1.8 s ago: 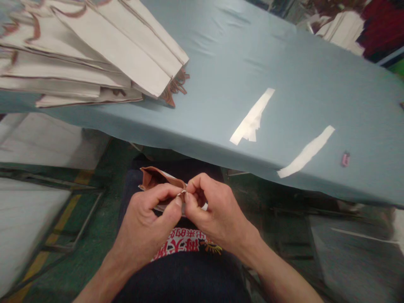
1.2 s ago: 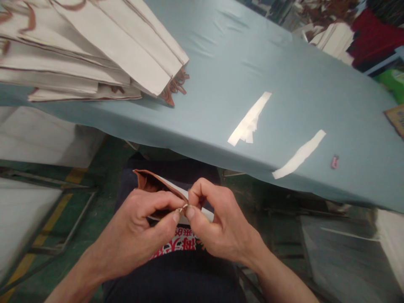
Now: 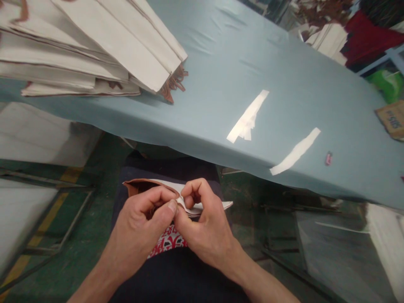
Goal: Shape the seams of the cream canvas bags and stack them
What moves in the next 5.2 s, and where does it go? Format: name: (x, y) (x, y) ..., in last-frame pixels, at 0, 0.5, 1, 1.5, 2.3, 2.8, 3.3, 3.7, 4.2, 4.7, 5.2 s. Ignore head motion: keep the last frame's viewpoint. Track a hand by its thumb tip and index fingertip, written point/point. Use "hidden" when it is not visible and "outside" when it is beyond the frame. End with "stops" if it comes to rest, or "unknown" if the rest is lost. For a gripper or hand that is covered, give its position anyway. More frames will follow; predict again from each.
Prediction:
cream canvas bag with brown lining: (175, 194) (175, 192) (177, 207) (177, 215) (169, 202) (175, 207) (177, 200) (175, 200) (177, 193) (181, 193) (183, 197)
left hand: (175, 203)/(179, 214) (165, 194)/(166, 204) (171, 210)/(172, 220) (173, 212)/(173, 230) (161, 193)/(160, 217) (168, 196)/(172, 209) (173, 194)/(174, 222) (171, 193)/(171, 224) (173, 192)/(173, 219) (176, 191)/(178, 208) (178, 194)/(181, 205)
right hand: (177, 208)/(184, 202) (169, 205)/(175, 203) (175, 205)/(169, 210) (172, 199)/(177, 208) (172, 209)/(183, 201) (192, 209)/(198, 207) (183, 207)/(175, 207) (177, 208)/(190, 217) (181, 205)/(192, 213) (186, 199)/(189, 203) (190, 217)/(200, 213)

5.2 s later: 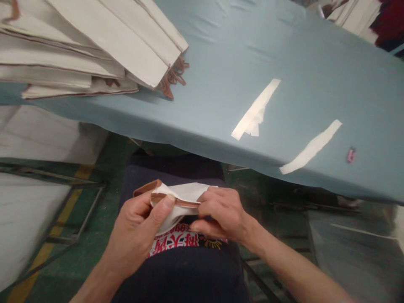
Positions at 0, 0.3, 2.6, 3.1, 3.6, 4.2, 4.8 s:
cream canvas bag with brown lining: (182, 200) (176, 191) (188, 190) hidden hidden (215, 172) (215, 172)
right hand: (188, 224)/(199, 218) (189, 204)/(195, 206) (223, 192)/(228, 185) (232, 140)/(234, 138) (242, 129)/(240, 138) (243, 126)/(243, 134) (277, 101)/(268, 120)

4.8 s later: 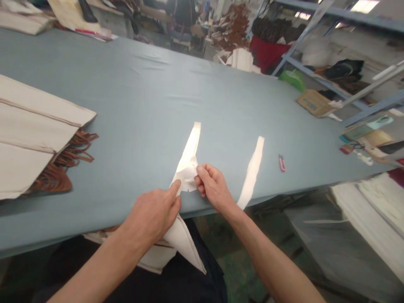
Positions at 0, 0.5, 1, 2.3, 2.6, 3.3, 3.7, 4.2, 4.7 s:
cream canvas bag with brown lining: (167, 244) (167, 244) (167, 244) (167, 244) outside outside outside outside outside
white fabric strip: (189, 164) (197, 131) (200, 119) outside outside hidden hidden outside outside
left hand: (173, 197)/(176, 185) (173, 199)/(177, 184) (173, 206)/(179, 188) (141, 261)/(131, 221) unknown
right hand: (196, 161)/(199, 175) (199, 102)/(200, 106) (208, 94)/(206, 92) unknown

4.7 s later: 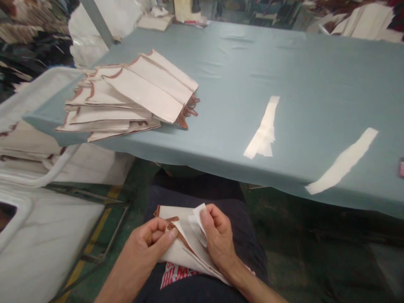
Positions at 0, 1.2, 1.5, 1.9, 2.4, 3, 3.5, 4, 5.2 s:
cream canvas bag with brown lining: (186, 244) (192, 227) (189, 229) (189, 229) (188, 221) (186, 214) (193, 231) (186, 219) (186, 223)
white fabric strip: (199, 222) (211, 224) (213, 221) (213, 221) (206, 212) (200, 215) (215, 250) (216, 262) (203, 240)
left hand: (178, 226)/(171, 239) (193, 205)/(188, 231) (196, 205)/(191, 228) (197, 205)/(190, 229) (185, 200)/(183, 223) (186, 215)/(187, 221) (191, 220)/(198, 232) (192, 224)/(200, 239) (189, 211)/(191, 220)
right hand: (201, 209)/(200, 224) (201, 220)/(212, 238) (201, 215)/(208, 226) (201, 213)/(209, 223) (194, 207)/(202, 215) (186, 208)/(196, 216) (198, 215)/(202, 220) (195, 227)/(188, 196) (199, 210)/(208, 213)

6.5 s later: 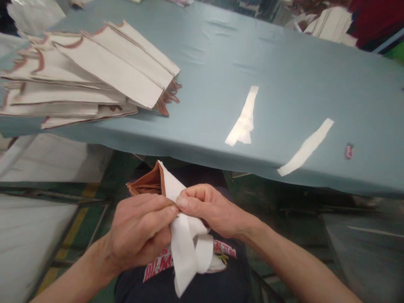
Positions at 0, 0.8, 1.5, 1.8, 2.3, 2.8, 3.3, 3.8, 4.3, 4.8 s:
cream canvas bag with brown lining: (170, 198) (176, 193) (164, 201) (158, 205) (170, 199) (172, 214) (175, 218) (176, 211) (158, 223) (163, 211)
white fabric strip: (184, 252) (188, 243) (179, 258) (174, 258) (180, 257) (176, 239) (170, 253) (173, 250) (195, 280) (164, 258)
left hand: (162, 216)/(182, 219) (166, 214)/(175, 225) (160, 220)/(160, 235) (158, 216)/(161, 233) (176, 212)/(156, 235) (170, 198)/(152, 223) (177, 216)/(151, 236) (169, 212)/(148, 230) (170, 257)/(164, 291) (195, 245)/(193, 270)
right hand: (170, 206)/(187, 219) (172, 221)/(188, 217) (174, 226)/(182, 229) (171, 222)/(179, 229) (174, 217)/(184, 226) (164, 213)/(182, 219) (181, 218)/(179, 229) (170, 210)/(177, 213) (178, 257)/(199, 254) (171, 201)/(186, 219)

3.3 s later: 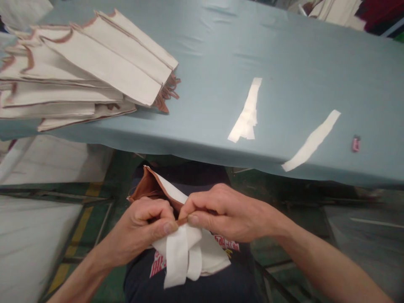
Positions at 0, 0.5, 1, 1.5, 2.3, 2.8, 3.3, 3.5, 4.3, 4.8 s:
cream canvas bag with brown lining: (180, 221) (181, 213) (163, 226) (168, 213) (151, 241) (186, 249) (177, 250) (199, 252) (188, 253) (173, 252)
white fabric strip: (177, 257) (180, 254) (203, 283) (172, 265) (88, 216) (138, 272) hidden hidden hidden hidden
left hand: (183, 219)/(157, 239) (174, 215)/(154, 235) (177, 259)/(173, 294) (202, 247)/(201, 271) (80, 182)/(133, 155) (177, 185)/(142, 209) (134, 194)/(147, 197) (160, 198)/(178, 198) (171, 207)/(168, 231) (161, 210)/(163, 233)
right hand: (186, 221)/(185, 231) (175, 213)/(182, 215) (186, 261)/(206, 256) (175, 204)/(192, 221) (149, 209)/(186, 195) (173, 231)/(200, 202) (187, 198)/(194, 198) (186, 204)/(199, 205) (189, 208)/(199, 211) (152, 240)/(187, 207)

